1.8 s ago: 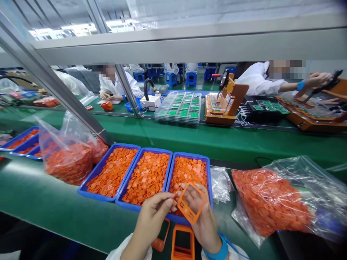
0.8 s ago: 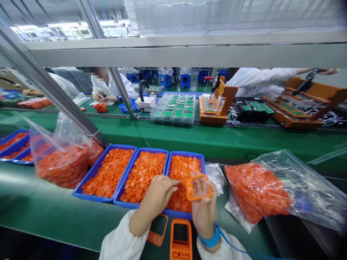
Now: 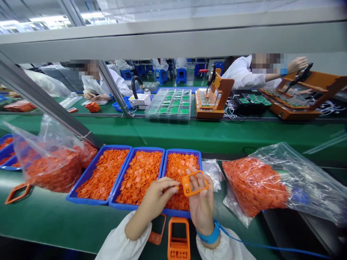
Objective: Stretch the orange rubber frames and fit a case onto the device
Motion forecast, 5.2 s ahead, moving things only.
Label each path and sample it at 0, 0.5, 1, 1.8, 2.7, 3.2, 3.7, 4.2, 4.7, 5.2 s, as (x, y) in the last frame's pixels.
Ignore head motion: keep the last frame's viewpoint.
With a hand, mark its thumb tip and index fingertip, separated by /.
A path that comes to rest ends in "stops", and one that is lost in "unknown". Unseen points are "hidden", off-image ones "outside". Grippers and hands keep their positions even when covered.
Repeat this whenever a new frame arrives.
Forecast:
orange plastic frame: (195, 183) (187, 196) (187, 196) (185, 197) (181, 201) (177, 203) (150, 233) (155, 226) (152, 228) (152, 228)
orange plastic frame: (179, 238) (179, 238) (179, 238) (179, 238) (179, 238) (179, 238) (179, 238) (179, 238) (178, 241) (182, 201)
left hand: (177, 187)/(182, 186) (183, 203)/(184, 209) (188, 206)/(191, 210) (182, 214)/(180, 205) (177, 221)/(161, 213) (175, 221)/(173, 214) (148, 248)/(145, 251) (154, 236)/(153, 240) outside/(173, 243) (182, 216)/(176, 214)
right hand: (207, 188)/(203, 176) (198, 196)/(188, 180) (195, 198)/(186, 181) (202, 188)/(187, 182) (198, 190)/(184, 184) (193, 193)/(177, 185) (188, 186)/(175, 182) (190, 182)/(179, 182) (189, 181)/(180, 182) (188, 187)/(175, 182)

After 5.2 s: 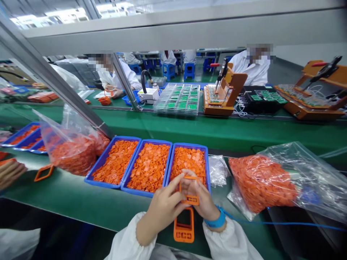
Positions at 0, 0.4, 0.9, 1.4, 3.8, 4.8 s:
orange plastic frame: (189, 191) (191, 184) stops
small orange button piece: hidden hidden (117, 164) (171, 178) hidden hidden
left hand: (189, 204)/(183, 202) (122, 166)/(122, 163) (120, 164)/(120, 164) (173, 180)/(174, 176) (155, 178)/(155, 180) (162, 180)/(161, 177)
right hand: (196, 177)/(183, 173) (198, 172)/(187, 170) (197, 172)/(187, 171) (199, 172)/(189, 170) (204, 185)/(194, 177) (201, 184)/(193, 175)

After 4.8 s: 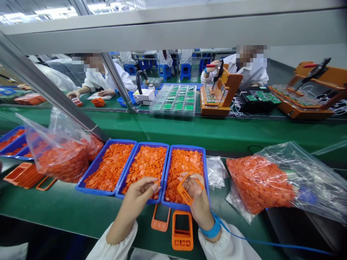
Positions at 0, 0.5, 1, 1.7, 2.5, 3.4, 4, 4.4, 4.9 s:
orange plastic frame: (190, 188) (191, 189) (191, 190) (204, 183) (203, 183) (200, 182) (193, 185) (184, 196) (184, 197)
small orange button piece: (157, 183) (166, 187) hidden hidden hidden hidden hidden hidden hidden
left hand: (159, 185)/(158, 182) (169, 189)/(169, 189) (186, 196)/(190, 199) (179, 185)/(181, 187) (176, 182)/(176, 184) (178, 176)/(180, 176) (172, 182)/(171, 182) (172, 187)/(174, 189) (177, 187)/(178, 198)
right hand: (200, 189)/(191, 179) (201, 190)/(189, 179) (201, 190)/(186, 185) (215, 182)/(203, 174) (213, 179)/(202, 173) (214, 177)/(202, 172) (197, 200)/(200, 186) (180, 219)/(187, 207) (177, 221)/(187, 214)

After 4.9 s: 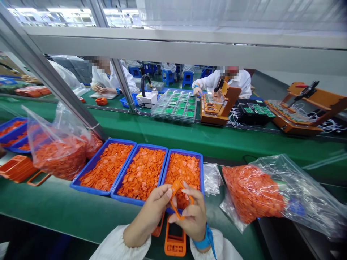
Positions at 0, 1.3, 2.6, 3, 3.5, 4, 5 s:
orange plastic frame: (182, 199) (168, 218) (152, 227) (151, 218) stops
orange plastic frame: (176, 237) (176, 237) (176, 237) (176, 237) (177, 229) (178, 230) (185, 198)
left hand: (175, 189)/(175, 201) (162, 213)/(168, 204) (149, 234)/(154, 229) (136, 188)/(138, 186) (179, 249)/(182, 241) (177, 246)/(177, 244) (105, 176)/(107, 175)
right hand: (173, 223)/(183, 217) (184, 233)/(179, 196) (191, 204)/(186, 185) (195, 205)/(190, 190) (183, 186)/(179, 187) (187, 189)/(184, 190) (194, 193)/(184, 182)

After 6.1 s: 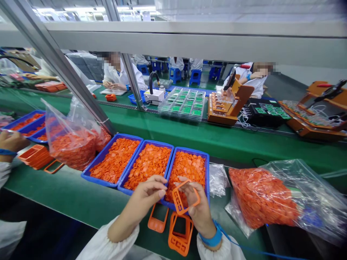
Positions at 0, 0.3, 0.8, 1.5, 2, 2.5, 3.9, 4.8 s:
orange plastic frame: (185, 197) (184, 199) (179, 204) (180, 204) (183, 202) (184, 200) (185, 200) (187, 198)
small orange button piece: (166, 186) (174, 190) hidden hidden hidden hidden hidden hidden
left hand: (167, 190)/(166, 193) (176, 194)/(176, 191) (174, 195)/(181, 196) (175, 195)/(183, 188) (163, 185)/(166, 188) (148, 175)/(151, 172) (180, 204)/(185, 207) (176, 204)/(177, 196)
right hand: (191, 209)/(189, 186) (189, 220)/(188, 195) (178, 231)/(178, 206) (177, 231)/(178, 201) (183, 227)/(186, 198) (187, 221)/(190, 191) (191, 210)/(185, 187) (196, 208)/(191, 185)

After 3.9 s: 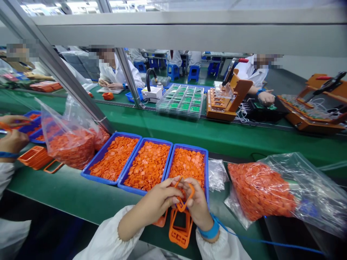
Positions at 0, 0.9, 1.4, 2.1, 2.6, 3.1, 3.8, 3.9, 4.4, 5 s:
orange plastic frame: (184, 194) (186, 192) (196, 190) (194, 191) (204, 188) (203, 185) (205, 182) (206, 182) (200, 177) (189, 182)
left hand: (180, 198)/(184, 201) (175, 198)/(176, 191) (170, 191)/(172, 193) (175, 194)/(172, 197) (180, 186)/(180, 185) (176, 179)/(183, 179) (174, 176)/(181, 175) (173, 175)/(180, 175) (177, 176)/(179, 173) (188, 193)/(187, 193)
right hand: (189, 203)/(184, 182) (195, 201)/(190, 180) (211, 195)/(201, 176) (208, 193)/(198, 178) (217, 182)/(207, 175) (215, 178)/(205, 172) (218, 175)/(207, 169) (217, 173)/(207, 168) (209, 168)/(202, 163) (197, 177)/(190, 167)

